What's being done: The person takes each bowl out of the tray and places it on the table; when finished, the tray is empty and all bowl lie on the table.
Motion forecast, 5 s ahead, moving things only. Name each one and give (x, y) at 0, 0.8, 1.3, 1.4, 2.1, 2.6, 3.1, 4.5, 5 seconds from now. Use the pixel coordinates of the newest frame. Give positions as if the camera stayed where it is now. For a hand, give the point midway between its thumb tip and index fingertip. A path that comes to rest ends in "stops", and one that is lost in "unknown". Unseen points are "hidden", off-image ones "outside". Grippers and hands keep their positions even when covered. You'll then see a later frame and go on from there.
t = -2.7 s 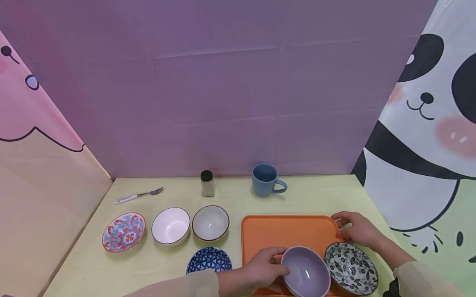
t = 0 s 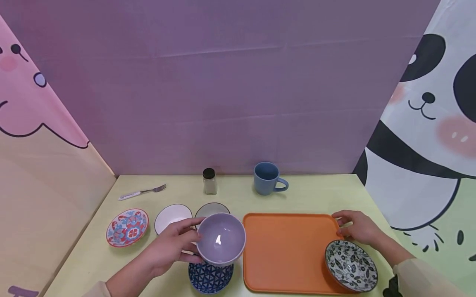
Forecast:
purple bowl: (221, 239) (176, 248) (164, 259) (163, 260) stops
left hand: (214, 224) (173, 237) (159, 252) (159, 254) (160, 262) (160, 259) (163, 261) (262, 216) (297, 229)

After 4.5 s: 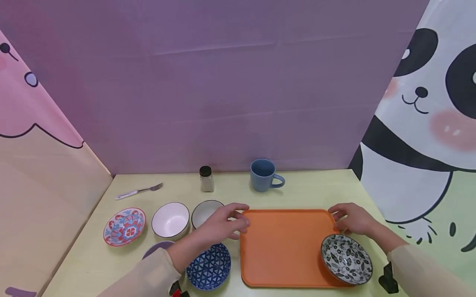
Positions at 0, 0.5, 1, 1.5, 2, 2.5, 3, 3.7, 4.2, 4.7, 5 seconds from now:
black and white floral bowl: (347, 259) (347, 259) (347, 259) (347, 259) (347, 259) (342, 260) (337, 261) (312, 240) (285, 225) (258, 222) (247, 224)
left hand: (258, 212) (293, 224) (317, 238) (332, 245) (336, 247) (330, 246) (325, 247) (300, 226) (275, 214) (249, 211) (238, 212)

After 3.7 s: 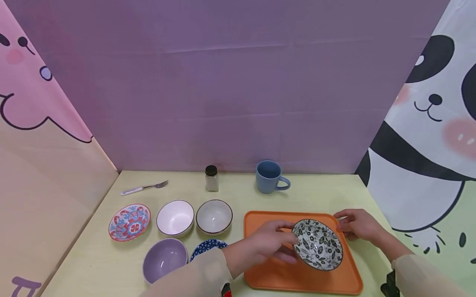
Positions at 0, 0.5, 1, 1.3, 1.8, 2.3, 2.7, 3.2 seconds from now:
black and white floral bowl: (317, 245) (290, 228) (263, 224) (252, 225) (225, 221) (198, 224) (169, 227) (142, 236)
left hand: (306, 230) (281, 216) (254, 212) (243, 213) (220, 210) (194, 215) (164, 221) (141, 229)

